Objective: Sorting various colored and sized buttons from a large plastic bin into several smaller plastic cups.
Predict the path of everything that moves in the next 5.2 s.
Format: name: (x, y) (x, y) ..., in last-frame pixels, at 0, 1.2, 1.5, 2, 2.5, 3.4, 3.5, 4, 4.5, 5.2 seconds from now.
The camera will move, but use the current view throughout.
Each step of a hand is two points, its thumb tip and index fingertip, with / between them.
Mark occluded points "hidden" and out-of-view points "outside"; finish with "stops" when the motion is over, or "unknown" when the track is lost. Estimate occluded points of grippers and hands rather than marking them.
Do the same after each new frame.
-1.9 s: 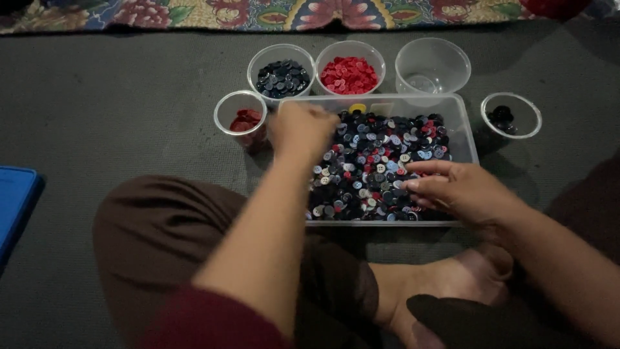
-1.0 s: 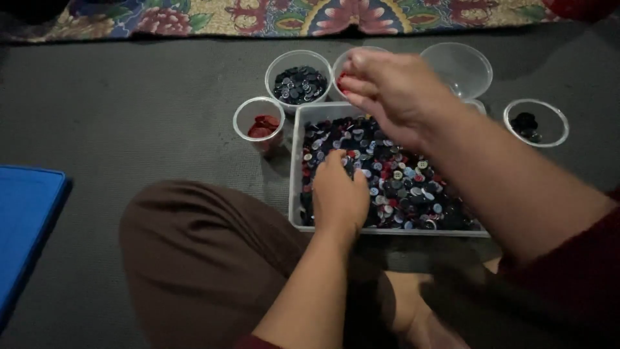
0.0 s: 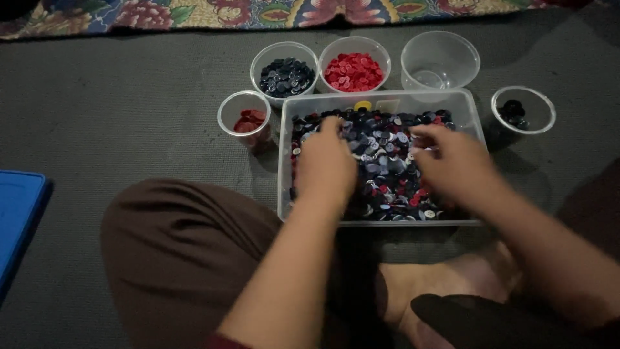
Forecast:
dark navy button: hidden hidden hidden hidden (348, 131) (352, 121) (353, 121) (340, 143) (270, 76) hidden
left hand: (338, 144)/(339, 126) (341, 171)/(328, 147) (351, 166)/(346, 144) (380, 141)/(373, 133) (342, 132)/(338, 130) (353, 128)/(345, 126) (353, 129)/(345, 127) (348, 150)/(338, 149) (280, 76)/(260, 66) (379, 187)/(367, 170)
right hand: (414, 158)/(412, 137) (439, 158)/(434, 150) (429, 167)/(427, 159) (422, 174)/(418, 169) (423, 170)/(420, 164) (419, 174)/(414, 168) (419, 172)/(413, 166) (422, 172)/(418, 167) (429, 176)/(424, 167) (392, 206)/(401, 199)

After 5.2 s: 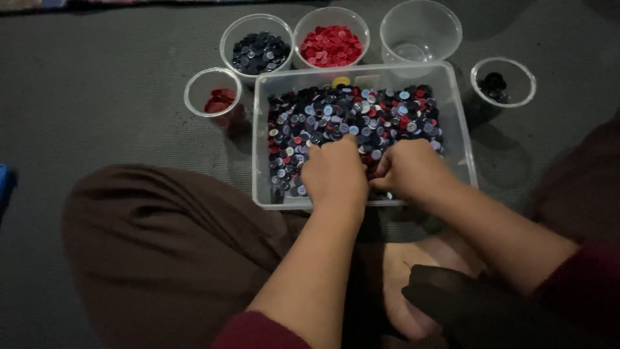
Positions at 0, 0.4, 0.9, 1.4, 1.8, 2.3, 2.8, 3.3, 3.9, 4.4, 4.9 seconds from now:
dark navy button: hidden (363, 153) (349, 147) hidden hidden hidden hidden hidden hidden hidden hidden
dark navy button: hidden (371, 167) (395, 139) (391, 144) (387, 152) hidden hidden hidden hidden hidden hidden
left hand: (359, 168)/(346, 152) (356, 165)/(356, 157) (343, 157)/(341, 149) (306, 97)/(300, 95) (298, 81)/(277, 68) (333, 164)/(334, 159) (349, 181)/(325, 144) (349, 164)/(348, 148) (348, 183)/(309, 156) (345, 128)/(324, 106) (355, 172)/(357, 118)
right hand: (373, 188)/(383, 180) (379, 177)/(373, 166) (412, 142)/(403, 132) (402, 145)/(397, 140) (398, 151)/(393, 145) (318, 59)/(324, 50) (381, 181)/(386, 149) (360, 179)/(363, 161) (390, 192)/(397, 175) (392, 120)/(393, 100) (366, 177)/(351, 146)

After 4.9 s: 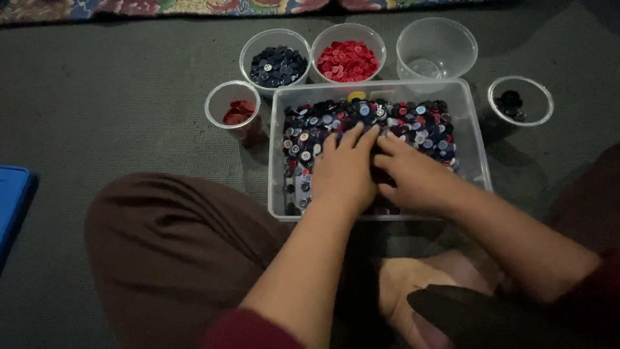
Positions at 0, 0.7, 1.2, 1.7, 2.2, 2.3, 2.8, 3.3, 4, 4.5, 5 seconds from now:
dark navy button: hidden hidden hidden hidden hidden hidden (351, 163) (351, 165) (292, 79) hidden hidden
dark navy button: hidden hidden hidden hidden hidden hidden (375, 168) (388, 146) (367, 164) hidden hidden
left hand: (370, 184)/(373, 131) (366, 178)/(348, 166) (369, 165)/(359, 159) (373, 160)/(370, 156) (357, 162)/(340, 155) (354, 162)/(342, 157) (344, 173)/(344, 162) (342, 175)/(341, 167) (298, 84)/(296, 70) (315, 157)/(313, 147) (358, 204)/(327, 158)
right hand: (381, 189)/(366, 158) (411, 175)/(408, 169) (411, 174)/(408, 161) (392, 171)/(389, 149) (406, 177)/(403, 161) (406, 178)/(402, 164) (384, 174)/(379, 168) (404, 145)/(394, 138) (378, 162)/(373, 159) (328, 47)/(316, 58) (408, 192)/(408, 175)

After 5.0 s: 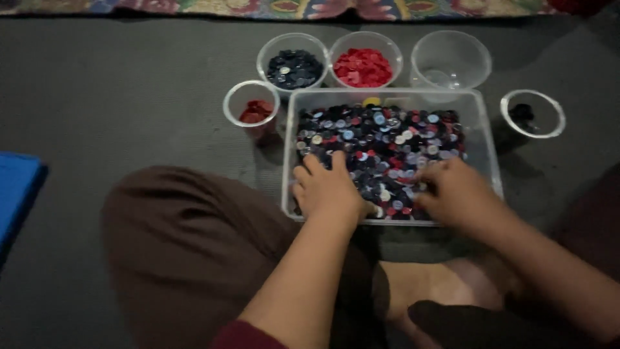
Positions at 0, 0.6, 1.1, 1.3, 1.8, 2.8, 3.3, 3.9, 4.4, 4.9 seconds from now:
left hand: (371, 208)/(340, 161) (374, 172)/(367, 161) (360, 184)/(358, 163) (380, 195)/(365, 173) (384, 180)/(384, 171) (322, 75)/(303, 55) (378, 192)/(357, 177) (371, 182)/(366, 175) (373, 173)/(368, 165) (370, 171)/(366, 163)
right hand: (418, 199)/(418, 182) (416, 184)/(413, 174) (427, 185)/(419, 171) (422, 186)/(421, 174) (424, 182)/(420, 173) (388, 194)/(396, 189) (418, 186)/(413, 173) (420, 186)/(416, 172) (411, 173)/(404, 155) (413, 178)/(404, 157)

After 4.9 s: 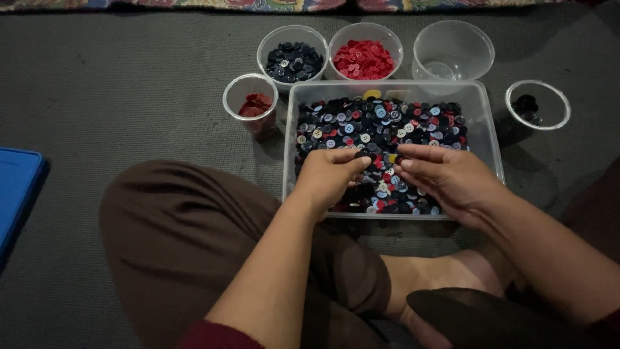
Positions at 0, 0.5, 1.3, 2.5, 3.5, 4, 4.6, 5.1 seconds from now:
dark navy button: (363, 154) (357, 149) (376, 151) hidden hidden hidden hidden hidden
dark navy button: (399, 160) (391, 162) (384, 158) (388, 162) hidden hidden hidden hidden
left hand: (365, 163)/(361, 155) (358, 158)/(354, 153) (381, 160)/(376, 150) (342, 118)/(346, 119) (352, 166)/(350, 156) (371, 196)/(356, 168) (358, 165)/(346, 153) (380, 185)/(356, 162)
right hand: (407, 170)/(399, 149) (400, 174)/(396, 160) (386, 167)/(385, 154) (393, 166)/(394, 150) (353, 65)/(357, 59) (412, 196)/(420, 174) (403, 144)/(405, 115) (394, 199)/(381, 181)

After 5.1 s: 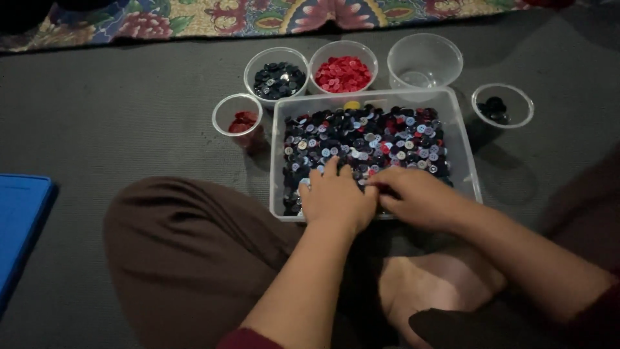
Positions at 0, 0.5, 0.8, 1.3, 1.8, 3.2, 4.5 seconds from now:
dark navy button: hidden hidden hidden (349, 146) (381, 147) (383, 166) hidden
left hand: (367, 188)/(345, 169) (335, 189)/(320, 183) (326, 182)/(315, 170) (331, 184)/(321, 175) (380, 155)/(375, 146) (378, 176)/(376, 170) (352, 177)/(362, 159)
right hand: (383, 201)/(370, 186) (377, 144)/(365, 120) (359, 133)/(361, 119) (356, 153)/(354, 145) (386, 147)/(384, 135) (393, 175)/(389, 155) (387, 203)/(375, 170)

